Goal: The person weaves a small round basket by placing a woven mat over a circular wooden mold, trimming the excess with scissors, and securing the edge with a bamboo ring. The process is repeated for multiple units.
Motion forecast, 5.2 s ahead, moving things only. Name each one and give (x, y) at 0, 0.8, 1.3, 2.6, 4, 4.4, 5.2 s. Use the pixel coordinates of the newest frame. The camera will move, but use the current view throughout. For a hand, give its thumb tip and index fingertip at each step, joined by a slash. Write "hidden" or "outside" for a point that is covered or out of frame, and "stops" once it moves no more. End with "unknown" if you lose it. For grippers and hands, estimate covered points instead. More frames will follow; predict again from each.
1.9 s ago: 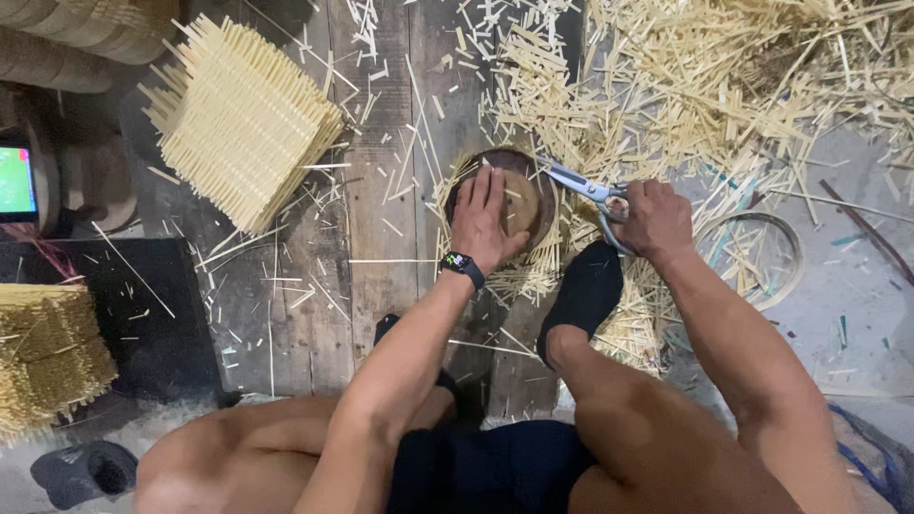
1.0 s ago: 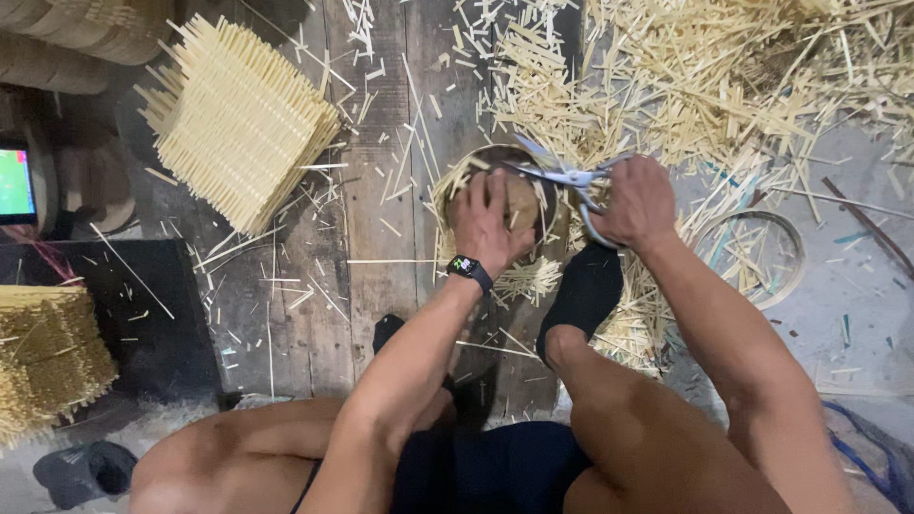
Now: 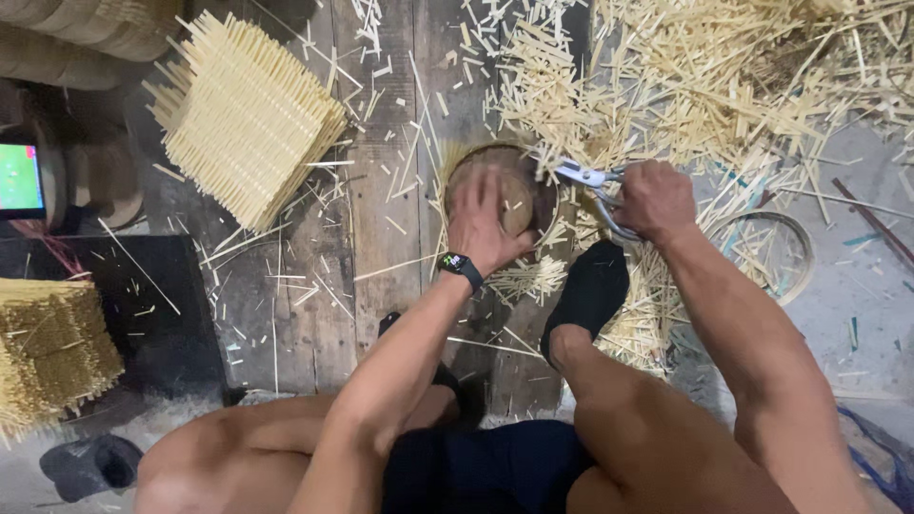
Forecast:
large metal scissors: (596, 180) (599, 180) (600, 179) (774, 138) stops
round dark wooden mold: (501, 198) (507, 203) (512, 207) (521, 215) (533, 156) (552, 162) (584, 149)
small round woven basket: (500, 200) (508, 205) (512, 208) (523, 216) (521, 152) (537, 147) outside
left hand: (526, 239)/(492, 166) (527, 235)/(493, 163) (515, 250)/(520, 175) (478, 168)/(470, 169) (488, 166)/(483, 147) (513, 130)/(518, 125) (537, 112)/(530, 121)
right hand: (610, 199)/(629, 186) (595, 211)/(639, 198) (606, 200)/(640, 187) (566, 214)/(581, 209) (585, 164)/(604, 145) (548, 182)/(586, 143) (636, 165)/(606, 138)

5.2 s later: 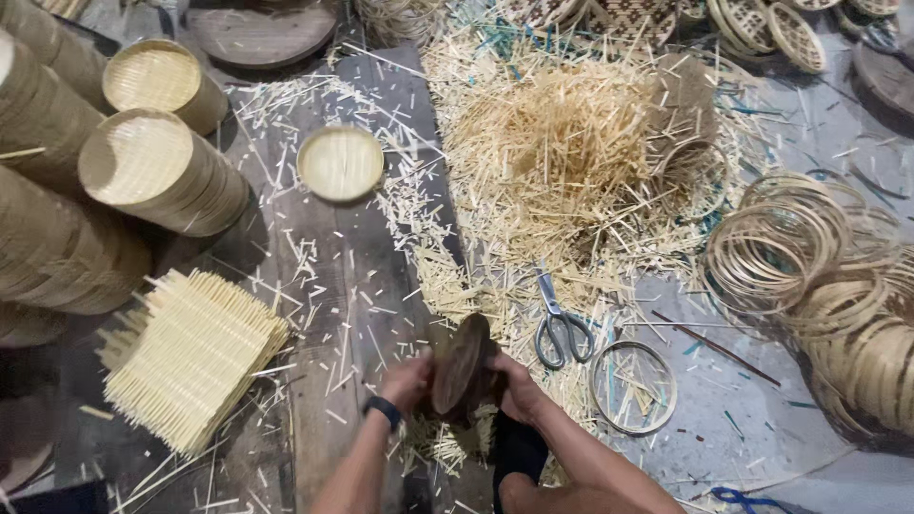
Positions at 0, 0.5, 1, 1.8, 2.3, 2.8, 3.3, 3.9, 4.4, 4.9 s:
round dark wooden mold: (463, 366) (421, 364) (424, 365) (424, 365) hidden hidden hidden hidden hidden hidden
woven bamboo mat: (197, 360) (197, 360) (195, 349) (181, 293) (429, 374) (419, 382) (423, 384) (425, 382) (417, 393) (417, 393)
thin bamboo ring: (633, 387) (633, 387) (633, 387) (633, 387) (633, 387) (633, 387) (633, 387) (633, 387) (616, 421) (600, 418)
left hand: (426, 351)/(422, 360) (252, 381)/(236, 355) (229, 396)/(200, 378) (198, 358)/(193, 340) (412, 438)/(408, 435) (377, 410)/(367, 405) (429, 446)/(435, 453) (416, 449)/(420, 454) (447, 463)/(451, 468) (489, 375)/(487, 364)
right hand: (492, 359)/(471, 352) (468, 376)/(466, 380) (478, 375)/(474, 390) (480, 377)/(478, 388) (468, 381)/(472, 369) (460, 394)/(471, 390) (462, 396)/(473, 390) (530, 368)/(540, 363) (643, 409)/(646, 403) (556, 361)/(555, 349)

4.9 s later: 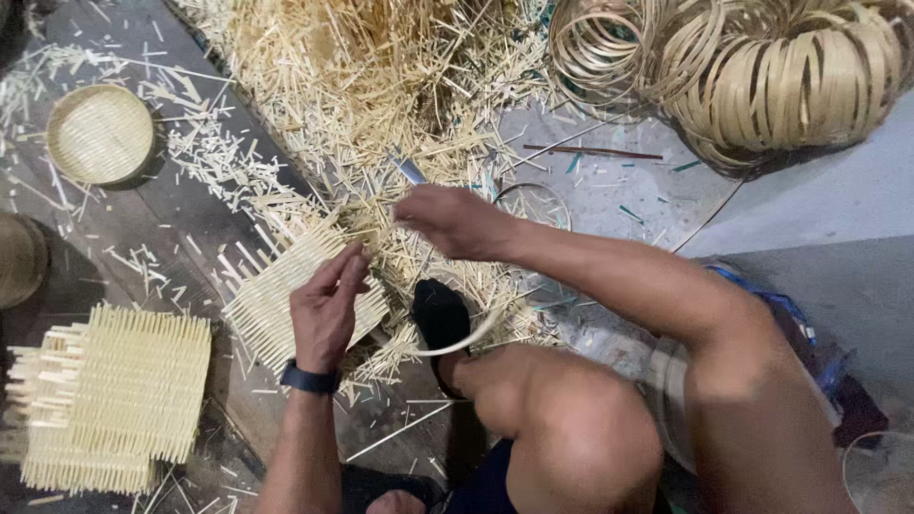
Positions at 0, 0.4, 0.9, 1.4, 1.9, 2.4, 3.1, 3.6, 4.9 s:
woven bamboo mat: (303, 297) (303, 297) (303, 297) (303, 297) (303, 297) (303, 297) (303, 297) (303, 297) (322, 295)
thin bamboo ring: (436, 286) (352, 421) (178, 360) (247, 407) (267, 350) (307, 318) (313, 317) (325, 315) (313, 304)
left hand: (349, 268)/(350, 255) (228, 303)/(303, 317) (165, 363)/(200, 351) (198, 337)/(203, 369) (225, 342)/(238, 344) (288, 340)/(281, 332) (290, 335)/(283, 333) (308, 336)/(298, 337) (296, 276)/(296, 272)
right hand: (408, 228)/(405, 215) (300, 350)/(295, 340) (287, 230)/(289, 253) (301, 274)/(340, 284) (344, 287)/(344, 280) (362, 277)/(362, 264) (369, 274)/(368, 267) (371, 266)/(371, 258) (352, 356)/(323, 323)

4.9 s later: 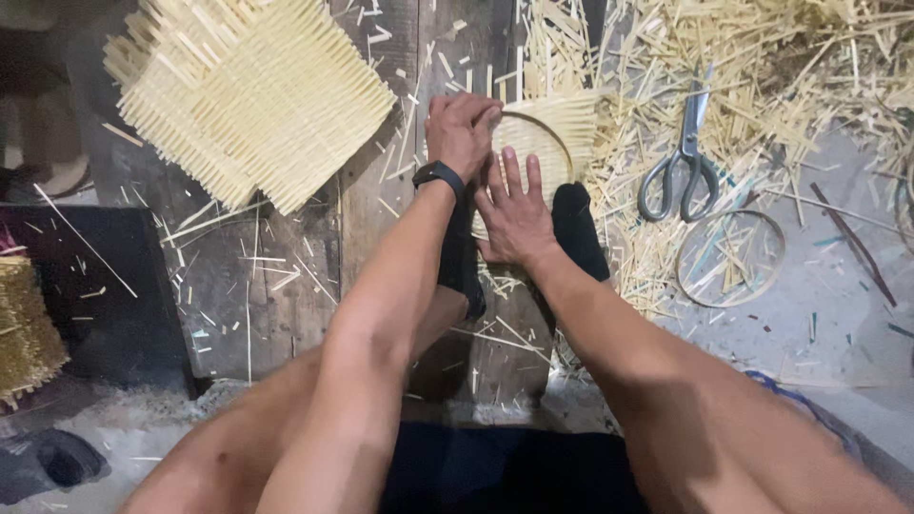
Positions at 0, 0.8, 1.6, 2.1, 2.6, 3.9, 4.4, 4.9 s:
large metal scissors: (687, 150) (687, 150) (687, 150) (687, 150) (689, 150) (598, 180) (607, 180) (611, 179)
round dark wooden mold: hidden hidden hidden (536, 150) (520, 170) (522, 203) stops
woven bamboo mat: (526, 168) (506, 165) (512, 188) (571, 164) (555, 185) (542, 214) (534, 211) (540, 216)
thin bamboo ring: (514, 174) (500, 172) (506, 184) (536, 144) (520, 170) (522, 205) stops
left hand: (494, 113)/(496, 108) (490, 108)/(484, 94) (453, 154)/(454, 156) (513, 132)/(514, 100) (522, 189)/(476, 140) (522, 253)/(526, 181) (529, 244)/(511, 175) (527, 245)/(521, 172)
right hand: (481, 238)/(479, 184) (516, 100)/(517, 116) (477, 106)/(495, 98) (777, 254)/(781, 248) (658, 193)/(696, 175) (617, 209)/(644, 186) (611, 204)/(636, 189) (610, 202)/(643, 181)

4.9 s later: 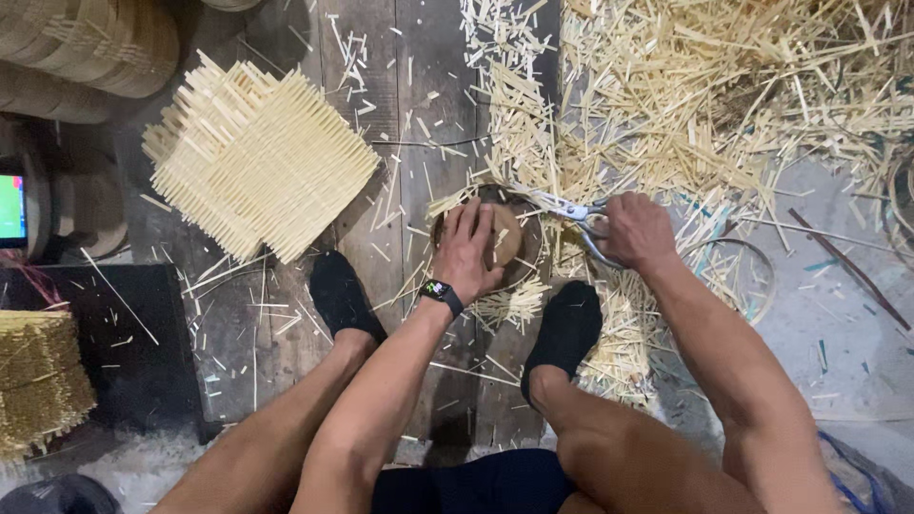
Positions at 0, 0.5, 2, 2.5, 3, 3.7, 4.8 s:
large metal scissors: (574, 213) (566, 213) (584, 203) (629, 182) (637, 186) stops
round dark wooden mold: (486, 238) (483, 236) (487, 233) (493, 237) (507, 255) (506, 250) (516, 256)
woven bamboo mat: (486, 238) (483, 236) (488, 234) (493, 237) (507, 254) (506, 250) (489, 236)
thin bamboo ring: (486, 238) (483, 236) (488, 234) (493, 237) (507, 253) (506, 250) (489, 236)
left hand: (497, 272)/(485, 206) (516, 263)/(460, 204) (504, 278)/(490, 202) (493, 221)/(481, 188) (511, 198)/(509, 196) (459, 239)/(449, 235) (454, 226)/(457, 218)
right hand: (576, 234)/(607, 214) (571, 235)/(608, 211) (584, 224)/(614, 210) (623, 216)/(659, 190) (546, 230)/(553, 231) (557, 247)/(558, 250) (522, 267)/(531, 241)

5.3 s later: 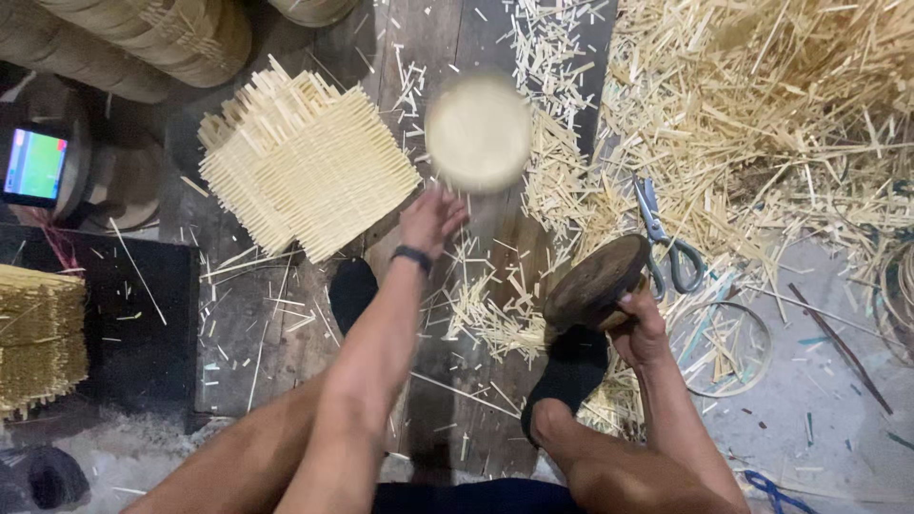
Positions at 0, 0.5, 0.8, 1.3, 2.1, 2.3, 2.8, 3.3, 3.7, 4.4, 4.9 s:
round dark wooden mold: (596, 281) (514, 258) (506, 247) (502, 245) (502, 245) (502, 245) hidden hidden hidden hidden hidden
woven bamboo mat: (337, 174) (337, 174) (338, 159) (336, 131) (227, 105) (390, 127) (504, 252) (508, 251) (520, 253) (539, 256) (539, 256)
thin bamboo ring: (721, 348) (721, 348) (721, 348) (721, 348) (721, 348) (721, 348) (721, 348) (721, 348) (721, 348) (743, 339) (689, 366)
left hand: (442, 200)/(448, 200) (472, 245)/(462, 238) (360, 208)/(358, 188) (310, 172)/(304, 147) (227, 143)/(226, 127) (397, 206)/(402, 188) (454, 250)/(433, 234) (481, 274)/(460, 263) (493, 305)/(492, 300) (540, 331)/(537, 325) (655, 304)/(656, 282)
right hand: (624, 300)/(612, 265) (559, 268)/(541, 273) (549, 278)/(541, 284) (575, 265)/(564, 268) (583, 271)/(571, 274) (596, 253)/(570, 256) (549, 261)/(557, 253) (551, 259)/(564, 254) (552, 259)/(561, 248) (727, 363)/(728, 359) (730, 299)/(743, 286)

